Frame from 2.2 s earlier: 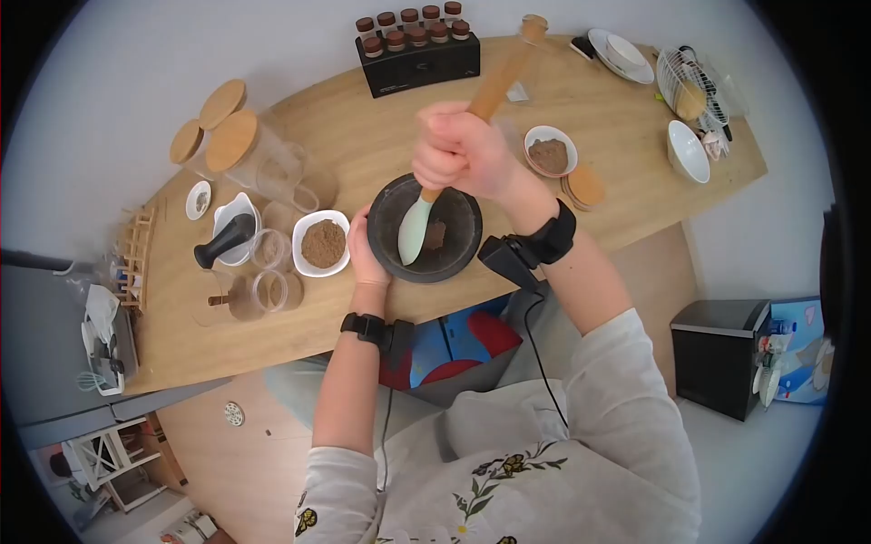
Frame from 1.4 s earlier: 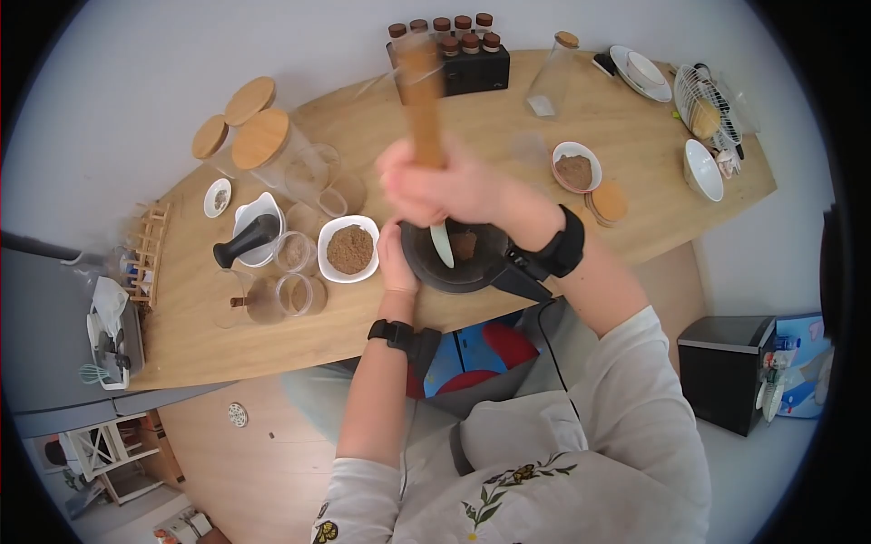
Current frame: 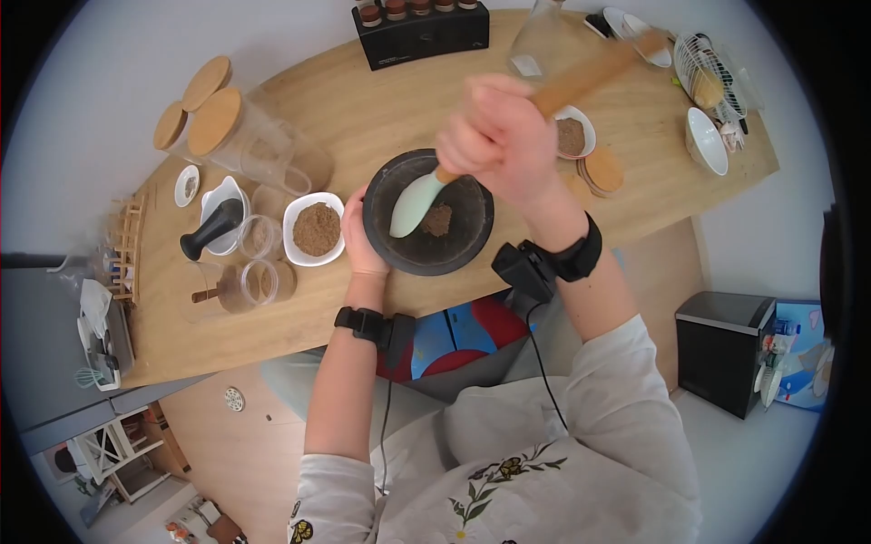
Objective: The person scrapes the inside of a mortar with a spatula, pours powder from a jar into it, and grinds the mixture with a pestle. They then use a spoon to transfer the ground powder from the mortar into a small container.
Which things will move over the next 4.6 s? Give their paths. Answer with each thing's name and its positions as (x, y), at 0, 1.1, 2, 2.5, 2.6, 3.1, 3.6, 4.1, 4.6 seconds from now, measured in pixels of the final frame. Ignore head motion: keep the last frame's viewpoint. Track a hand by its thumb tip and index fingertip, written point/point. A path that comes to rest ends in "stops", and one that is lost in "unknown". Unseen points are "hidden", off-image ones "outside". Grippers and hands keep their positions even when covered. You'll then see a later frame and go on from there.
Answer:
mint silicone spatula with wooden handle: (497, 136) (498, 117) (448, 120) (373, 141) (383, 132) (468, 105) (484, 130) (338, 139) (396, 97)
left hand: (365, 201)/(382, 186) (366, 200)/(381, 185) (387, 202)/(382, 186) (365, 202)/(383, 187) (365, 201)/(382, 186) (391, 203)/(383, 185) (362, 199)/(380, 185) stops
right hand: (473, 88)/(501, 134) (509, 50)/(523, 103) (405, 88)/(456, 117) (327, 167)/(381, 161) (337, 162)/(392, 156) (419, 60)/(469, 110) (414, 140)/(436, 137) (289, 157)/(303, 143) (350, 69)/(362, 79)

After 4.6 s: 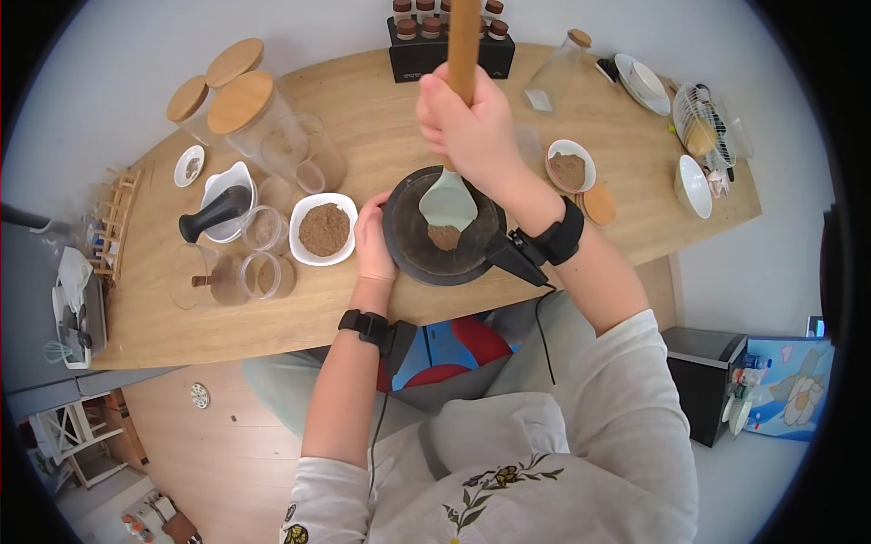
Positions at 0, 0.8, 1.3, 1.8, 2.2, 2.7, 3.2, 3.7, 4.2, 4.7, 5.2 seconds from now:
mint silicone spatula with wooden handle: (457, 116) (494, 125) (485, 114) (538, 164) (546, 219) (542, 215) (539, 226) (539, 238) (544, 228) (444, 213) (461, 211)
right hand: (422, 80)/(427, 92) (455, 99)/(473, 117) (461, 65)/(472, 86) (560, 108)/(557, 127) (600, 190)/(594, 198) (580, 195)/(578, 209) (578, 211)/(575, 224) (583, 230)/(574, 239) (596, 229)/(581, 233) (473, 205)/(469, 201) (505, 221)/(503, 204)

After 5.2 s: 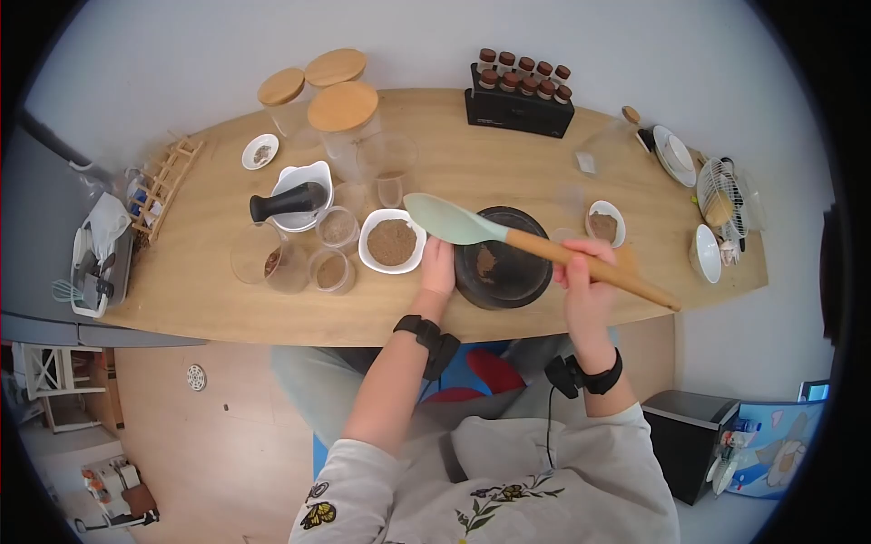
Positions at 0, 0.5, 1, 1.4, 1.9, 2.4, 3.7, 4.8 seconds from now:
mint silicone spatula with wooden handle: (533, 245) (590, 258) (587, 204) (556, 180) (537, 167) (515, 165) (577, 221) (574, 253)
right hand: (565, 257)/(565, 245) (607, 267)/(610, 256) (586, 214)/(582, 206) (551, 193)/(548, 190) (534, 178)/(534, 180) (514, 176)/(519, 176) (596, 194)/(592, 214) (607, 237)/(593, 246)

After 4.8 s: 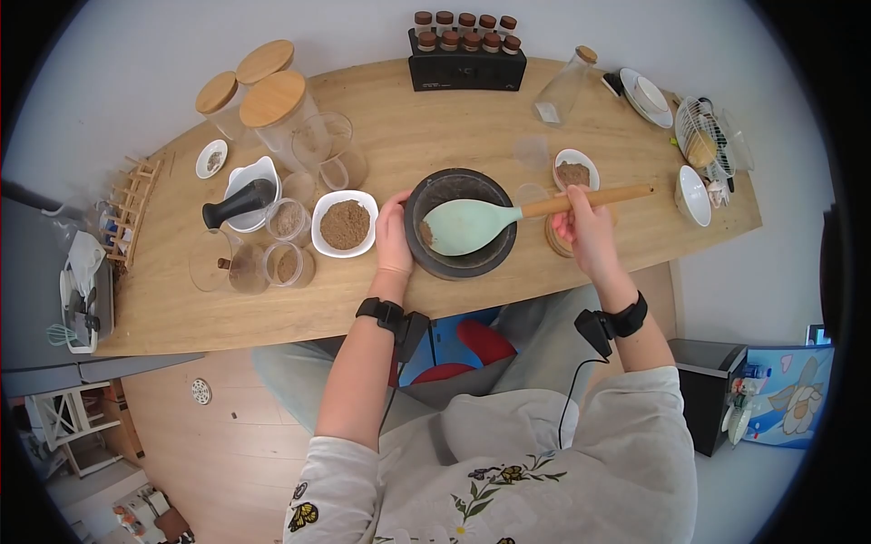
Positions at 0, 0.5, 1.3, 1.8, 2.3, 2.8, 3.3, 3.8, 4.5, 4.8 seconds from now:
mint silicone spatula with wooden handle: (538, 208) (537, 213) (543, 221) (542, 226) (543, 218) (461, 205) (538, 183) (552, 190) (517, 138) (523, 141)
right hand: (572, 186)/(559, 198) (572, 193)/(558, 203) (578, 207)/(564, 214) (579, 213)/(563, 220) (590, 209)/(574, 217) (483, 198)/(472, 191) (583, 190)/(572, 175) (553, 192)/(547, 191) (507, 145)/(513, 153) (518, 142)/(522, 151)

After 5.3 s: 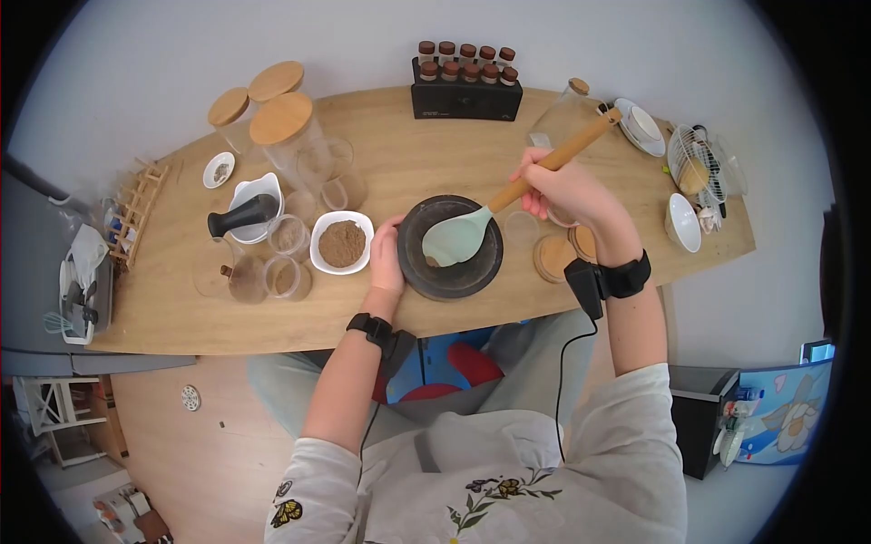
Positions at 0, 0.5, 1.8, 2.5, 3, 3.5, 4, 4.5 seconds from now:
mint silicone spatula with wooden handle: (520, 186) (531, 217) (532, 228) (460, 215) (531, 209) (506, 182) (534, 169) (495, 214)
right hand: (527, 170)/(519, 183) (553, 199)/(540, 208) (571, 218)/(553, 226) (465, 208)/(454, 204) (522, 199)/(525, 205) (495, 183)/(504, 192) (513, 142)/(516, 160) (454, 191)/(465, 224)

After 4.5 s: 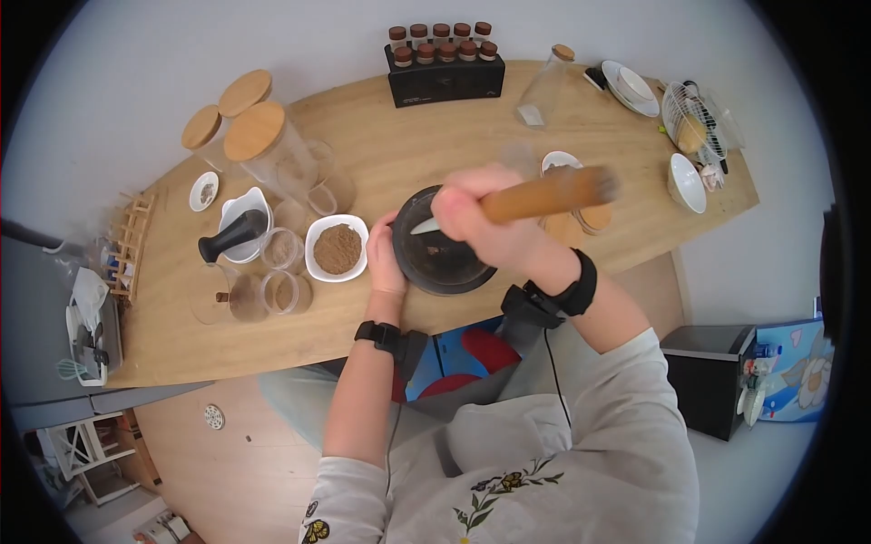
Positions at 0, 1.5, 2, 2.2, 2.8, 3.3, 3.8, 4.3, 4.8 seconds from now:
mint silicone spatula with wooden handle: (490, 208) (503, 142) (484, 159) (464, 170) (476, 159) (426, 179) (437, 150) (478, 120) (478, 147)
right hand: (441, 188)/(459, 222) (455, 131)/(484, 164) (436, 158)/(473, 185) (416, 190)/(456, 204) (422, 175)/(460, 193) (387, 200)/(417, 209) (397, 138)/(435, 171) (428, 110)/(453, 150) (437, 131)/(461, 165)

